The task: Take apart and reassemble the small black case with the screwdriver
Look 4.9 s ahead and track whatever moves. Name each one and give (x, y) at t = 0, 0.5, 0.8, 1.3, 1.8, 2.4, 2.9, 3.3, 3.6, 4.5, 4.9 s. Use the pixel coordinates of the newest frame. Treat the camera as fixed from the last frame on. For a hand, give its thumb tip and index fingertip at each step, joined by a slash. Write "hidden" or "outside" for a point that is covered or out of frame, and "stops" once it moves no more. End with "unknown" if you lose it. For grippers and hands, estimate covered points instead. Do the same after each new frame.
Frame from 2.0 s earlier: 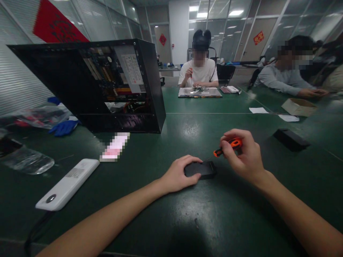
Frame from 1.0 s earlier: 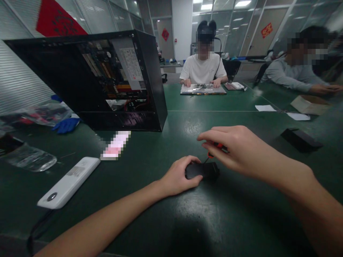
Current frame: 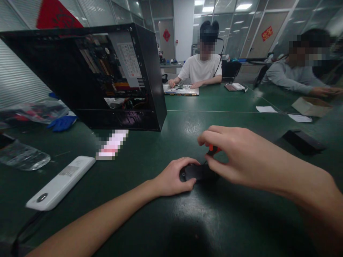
orange and black screwdriver: (212, 149) (216, 149) (217, 151) (218, 147) (222, 148) (213, 160) (211, 161) (213, 159) (214, 159) (210, 169) (210, 178)
flat black case lid: (197, 171) (200, 172) (200, 172) (200, 172) (199, 172) (195, 173) (194, 173) (195, 173) (196, 173) (195, 172) (190, 174)
right hand: (207, 156)/(205, 152) (209, 156)/(207, 149) (214, 159)/(204, 149) (210, 155)/(210, 150) (212, 154)/(212, 152) (209, 165)/(205, 166) (208, 165)/(204, 166) (209, 165)/(205, 166) (211, 164)/(207, 166) (215, 176)/(200, 175) (218, 187)/(204, 188)

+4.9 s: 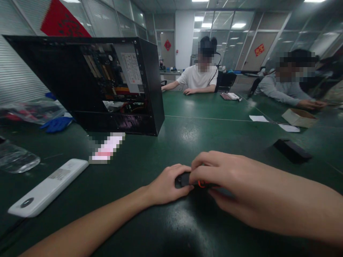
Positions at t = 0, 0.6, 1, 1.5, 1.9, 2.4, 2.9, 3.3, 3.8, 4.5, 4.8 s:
orange and black screwdriver: (203, 183) (206, 177) (201, 178) (203, 179) (206, 177) (205, 172) (205, 175) (204, 177) (208, 175) (239, 139) (235, 147)
small black case with green circuit board: (185, 181) (189, 181) (186, 182) (186, 182) (188, 181) (189, 182) (188, 179) (188, 180) (190, 180) (195, 180) (197, 180)
flat black case lid: (185, 180) (189, 179) (186, 181) (186, 180) (187, 180) (188, 179) (187, 178) (187, 179) (189, 178) (195, 178) (197, 178)
left hand: (193, 189)/(196, 175) (192, 188)/(196, 175) (192, 188)/(195, 177) (191, 187)/(193, 176) (191, 187)/(193, 176) (192, 188)/(196, 173) (192, 187)/(194, 176) (193, 187)/(193, 175) (193, 187)/(196, 173) (192, 188)/(197, 172) (197, 192)/(199, 167)
right hand: (210, 192)/(196, 193) (217, 186)/(201, 183) (206, 184)/(190, 181) (210, 186)/(192, 186) (211, 184)/(197, 187) (208, 176)/(199, 177) (209, 182)/(201, 185) (214, 184)/(196, 186) (215, 180)/(197, 181) (233, 143)/(233, 143) (233, 148)/(237, 133)

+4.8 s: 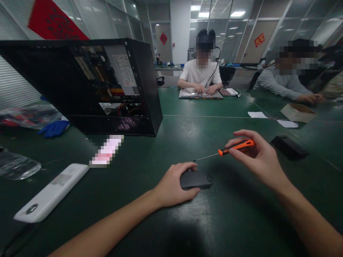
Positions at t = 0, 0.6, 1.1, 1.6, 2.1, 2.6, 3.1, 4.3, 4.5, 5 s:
orange and black screwdriver: (232, 148) (245, 163) (242, 163) (243, 163) (244, 168) (232, 171) (230, 170) (226, 171) (229, 179) (226, 184)
small black case with green circuit board: (196, 181) (194, 180) (194, 181) (197, 188) (187, 184) (186, 182) stops
flat black case lid: (196, 178) (194, 178) (194, 179) (197, 186) (187, 183) (186, 180) stops
left hand: (196, 192)/(197, 168) (199, 188)/(200, 173) (199, 188)/(199, 174) (198, 230)/(210, 187) (195, 198)/(191, 174) (194, 192)/(193, 176) stops
right hand: (230, 150)/(233, 135) (241, 158)/(253, 147) (238, 159)/(249, 148) (238, 159)/(251, 146) (240, 161)/(253, 149) (228, 169)/(239, 159) (225, 166)/(237, 159) (223, 173)/(220, 173) (227, 179)/(222, 180) (225, 191)/(221, 186)

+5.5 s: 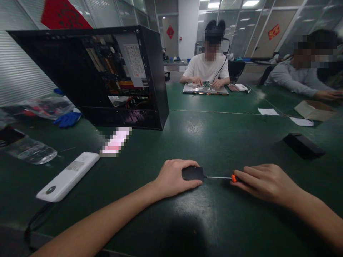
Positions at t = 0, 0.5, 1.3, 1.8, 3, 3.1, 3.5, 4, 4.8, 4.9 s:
orange and black screwdriver: (236, 178) (231, 180) (223, 180) (230, 175) (229, 172) (226, 172) (238, 178) stops
small black case with green circuit board: (192, 174) (192, 174) (193, 174) (193, 173) (193, 175) (194, 176) (202, 179) (198, 178) (197, 177) (196, 175)
flat black case lid: (192, 173) (192, 172) (193, 173) (193, 172) (194, 173) (195, 175) (202, 177) (198, 173) (198, 163) (195, 155)
left hand: (201, 183)/(200, 169) (202, 183)/(200, 168) (202, 184)/(201, 169) (202, 184)/(200, 167) (201, 184)/(201, 166) (200, 186)/(202, 167) (205, 187)/(209, 169) (190, 182)/(194, 166) (187, 171)/(191, 157) (187, 165)/(189, 156)
right hand: (236, 181)/(234, 176) (225, 183)/(225, 188) (218, 184)/(221, 187) (224, 178)/(227, 181) (225, 176)/(224, 173) (225, 175)/(224, 170) (199, 190)/(200, 172) (203, 187)/(203, 172) (202, 188)/(204, 161) (202, 188)/(204, 161)

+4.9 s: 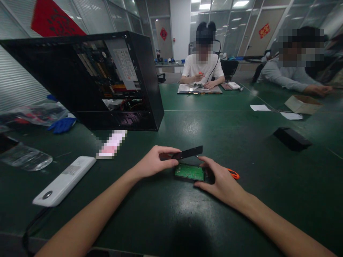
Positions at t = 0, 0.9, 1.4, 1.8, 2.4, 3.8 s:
small black case with green circuit board: (190, 173) (189, 174) (190, 177) (190, 174) (190, 174) (335, 172)
flat black case lid: (187, 153) (188, 160) (192, 163) (215, 145) (209, 156) (209, 156)
left hand: (180, 163)/(183, 154) (184, 157)/(181, 168) (183, 182)/(189, 155) (183, 178)/(189, 160) (184, 182)/(189, 166) (187, 171)/(192, 165)
right hand: (197, 184)/(198, 159) (197, 157)/(194, 146) (200, 160)/(201, 158) (219, 148)/(222, 145) (198, 182)/(198, 157) (264, 164)/(265, 155)

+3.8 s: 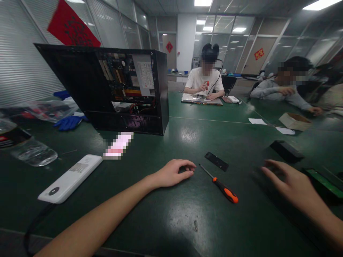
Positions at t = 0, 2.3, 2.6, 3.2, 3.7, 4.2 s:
small black case: (287, 151) (287, 151) (278, 146) (279, 148) (199, 159) (197, 170)
left hand: (194, 174)/(197, 169) (193, 174)/(196, 175) (193, 174)/(196, 175) (192, 175)/(196, 175) (193, 174)/(192, 150) (195, 174)/(195, 163)
right hand: (263, 172)/(264, 164) (294, 160)/(304, 151) (273, 148)/(278, 142) (280, 148)/(279, 143) (209, 170)/(197, 159) (222, 185)/(215, 166)

